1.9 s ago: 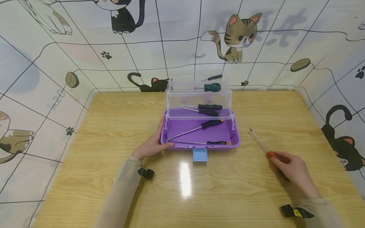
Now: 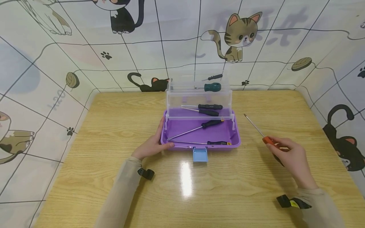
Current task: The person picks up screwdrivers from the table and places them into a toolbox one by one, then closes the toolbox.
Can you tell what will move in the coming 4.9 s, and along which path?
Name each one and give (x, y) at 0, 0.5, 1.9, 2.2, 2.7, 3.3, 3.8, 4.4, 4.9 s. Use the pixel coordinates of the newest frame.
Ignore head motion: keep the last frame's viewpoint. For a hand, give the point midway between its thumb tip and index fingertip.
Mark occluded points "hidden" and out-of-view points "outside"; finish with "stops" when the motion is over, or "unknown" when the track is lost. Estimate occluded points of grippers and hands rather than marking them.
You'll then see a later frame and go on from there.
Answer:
red and black screwdriver: (267, 140) (261, 139) (236, 135) (229, 133) (221, 132) (213, 132) (210, 133) (208, 138) (208, 138)
right hand: (272, 141) (265, 139) (238, 135) (231, 133) (223, 133) (216, 133) (212, 134) (213, 131) (222, 129)

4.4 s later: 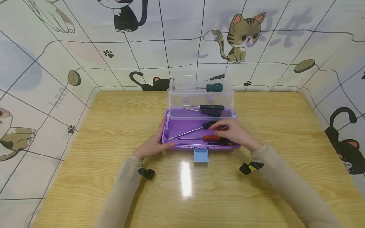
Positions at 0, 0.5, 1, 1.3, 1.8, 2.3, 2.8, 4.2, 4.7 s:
left hand: (172, 129) (172, 129) (167, 123) (172, 127) stops
right hand: (215, 132) (223, 130) (232, 126) (237, 120) (244, 109) (234, 94) (233, 88) (231, 90) (234, 86)

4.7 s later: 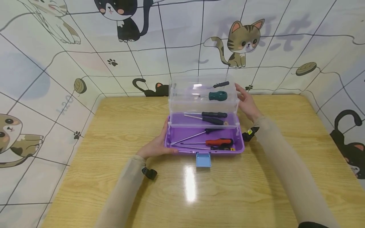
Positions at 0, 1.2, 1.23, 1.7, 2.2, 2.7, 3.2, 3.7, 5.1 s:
purple toolbox with clear lid: (204, 124) (204, 120) (204, 120) (205, 120) (204, 124) (205, 128) (206, 129) (205, 129) (205, 133)
right hand: (235, 90) (246, 70) (246, 70) (243, 75) (246, 89) (246, 105) (246, 117) (246, 123) (244, 134)

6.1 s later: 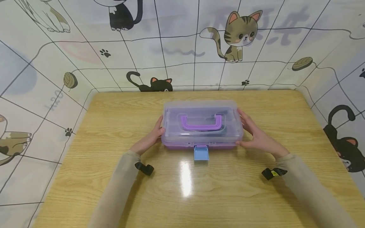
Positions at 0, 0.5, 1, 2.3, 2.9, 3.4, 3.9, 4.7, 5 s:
left hand: (166, 120) (167, 115) (169, 114) stops
right hand: (240, 127) (241, 124) (241, 124) (241, 131) (230, 145) (221, 155) (213, 156) (211, 154) (209, 151)

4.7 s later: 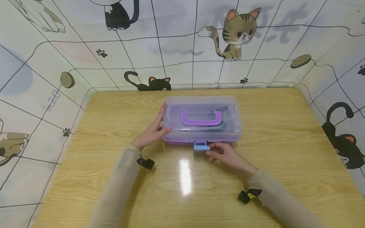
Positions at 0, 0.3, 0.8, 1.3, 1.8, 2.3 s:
right hand: (210, 153) (208, 150) (206, 148) (204, 151) (203, 147) (203, 146)

